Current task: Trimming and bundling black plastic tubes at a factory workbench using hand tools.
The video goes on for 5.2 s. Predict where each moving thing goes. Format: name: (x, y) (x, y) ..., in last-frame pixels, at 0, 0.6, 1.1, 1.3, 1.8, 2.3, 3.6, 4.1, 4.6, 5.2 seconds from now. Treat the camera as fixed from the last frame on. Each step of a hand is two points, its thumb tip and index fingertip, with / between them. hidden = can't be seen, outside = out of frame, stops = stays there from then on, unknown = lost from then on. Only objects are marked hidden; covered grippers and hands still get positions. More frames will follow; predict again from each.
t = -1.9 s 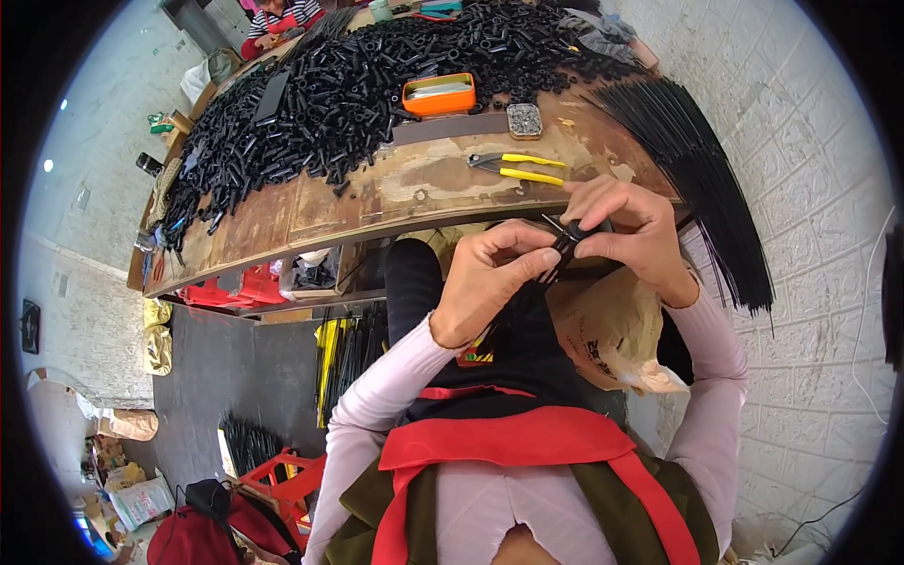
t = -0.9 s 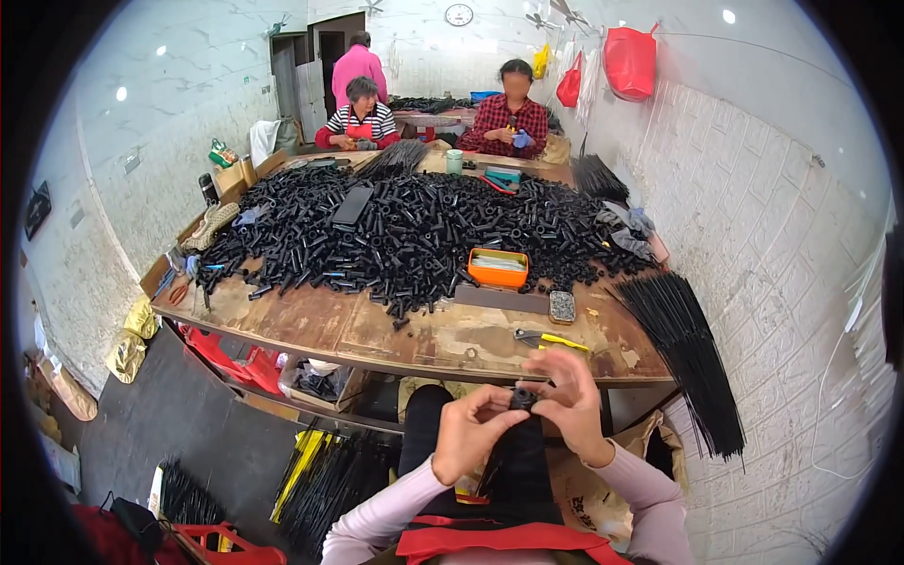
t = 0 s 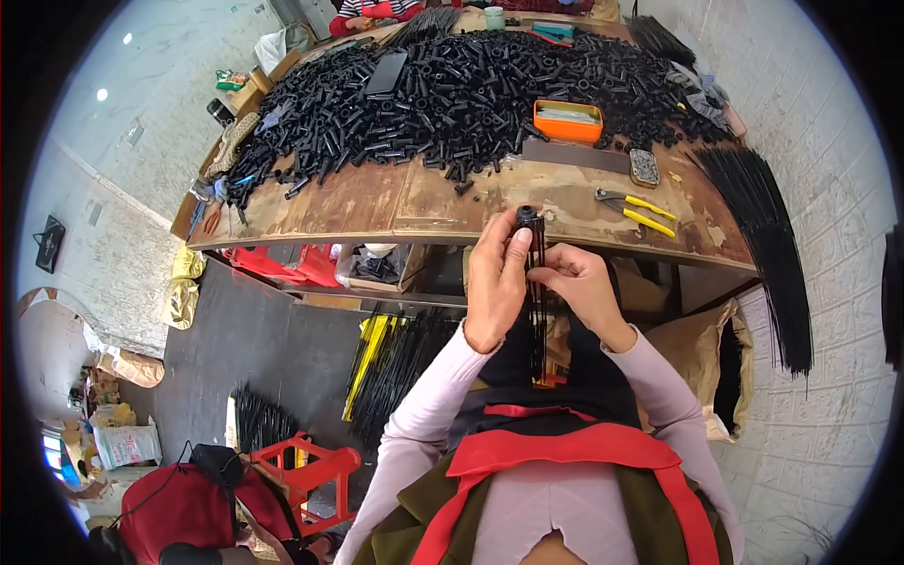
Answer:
black rib bundle with plastic tube hub: (535, 254) (527, 258) (520, 245) (518, 273) (507, 276) (583, 250) (565, 300) (557, 301) (551, 289) (552, 313)
yellow-handled cutting pliers: (636, 208) (636, 208) (636, 208) (636, 208) (636, 208) (636, 208) (609, 285) (610, 287) (616, 291) (597, 313)
left hand: (526, 230)/(532, 211) (528, 228)/(522, 196) (529, 234)/(529, 203) (522, 269)/(523, 239) (518, 272)/(522, 259) (590, 249)/(600, 243) (569, 299)/(570, 304) (561, 302)/(562, 309) (572, 290)/(573, 264) (576, 319)/(582, 287)
right hand: (533, 275)/(538, 274) (533, 290)/(531, 292) (535, 284)/(533, 285) (530, 307)/(528, 306) (520, 312)/(518, 307) (642, 245)/(647, 223) (576, 316)/(590, 277) (583, 305)/(591, 280) (623, 304)/(619, 291) (615, 309)/(596, 274)

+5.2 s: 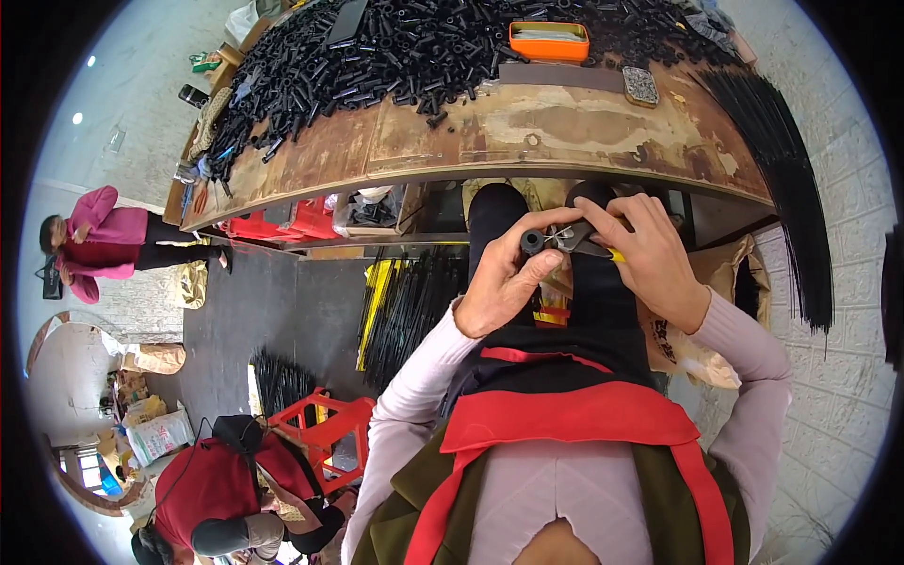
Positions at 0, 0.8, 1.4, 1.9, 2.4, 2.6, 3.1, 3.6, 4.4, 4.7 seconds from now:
black rib bundle with plastic tube hub: (534, 246) (550, 252) (555, 268) (544, 245) (538, 233) (537, 234) (542, 243) (499, 192) (571, 209) (559, 220)
yellow-handled cutting pliers: (590, 244) (620, 255) (627, 310) (611, 282) (603, 259) (605, 257) (613, 272) (651, 172) (640, 74) (648, 62)
left hand: (561, 252)/(570, 215) (567, 273)/(593, 228) (569, 283)/(594, 251) (571, 263)/(590, 225) (554, 248)/(569, 223) (558, 248)/(562, 238) (565, 258)/(558, 247) (515, 193)/(532, 173) (581, 208)/(595, 198) (569, 218)/(585, 206)
right hand: (613, 240)/(585, 200) (636, 277)/(626, 225) (623, 348)/(610, 318) (624, 336)/(615, 292) (603, 282)/(603, 267) (607, 279)/(604, 266) (612, 285)/(623, 308) (664, 174)/(660, 154) (645, 87)/(648, 82) (645, 79)/(652, 78)

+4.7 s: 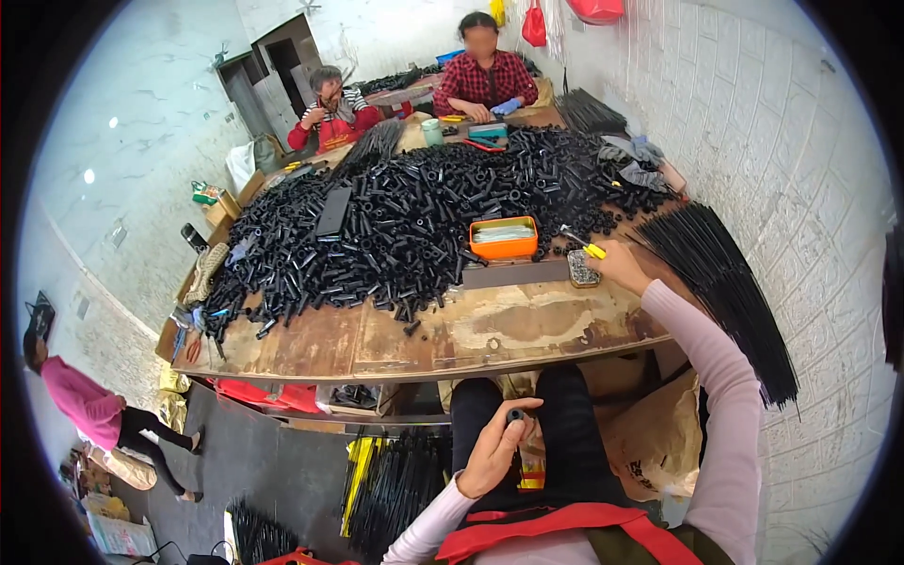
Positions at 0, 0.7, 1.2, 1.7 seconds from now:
black rib bundle with plastic tube hub: (516, 420) (483, 412) (521, 425) (521, 426)
yellow-handled cutting pliers: (586, 246) (565, 309) (573, 396) (572, 399)
left hand: (522, 418)/(537, 403) (486, 409)/(498, 387) (511, 426)/(537, 396) (512, 429)/(542, 399)
right hand: (585, 263)/(591, 259) (549, 336)/(550, 335) (541, 424)/(539, 421) (542, 430)/(537, 423)

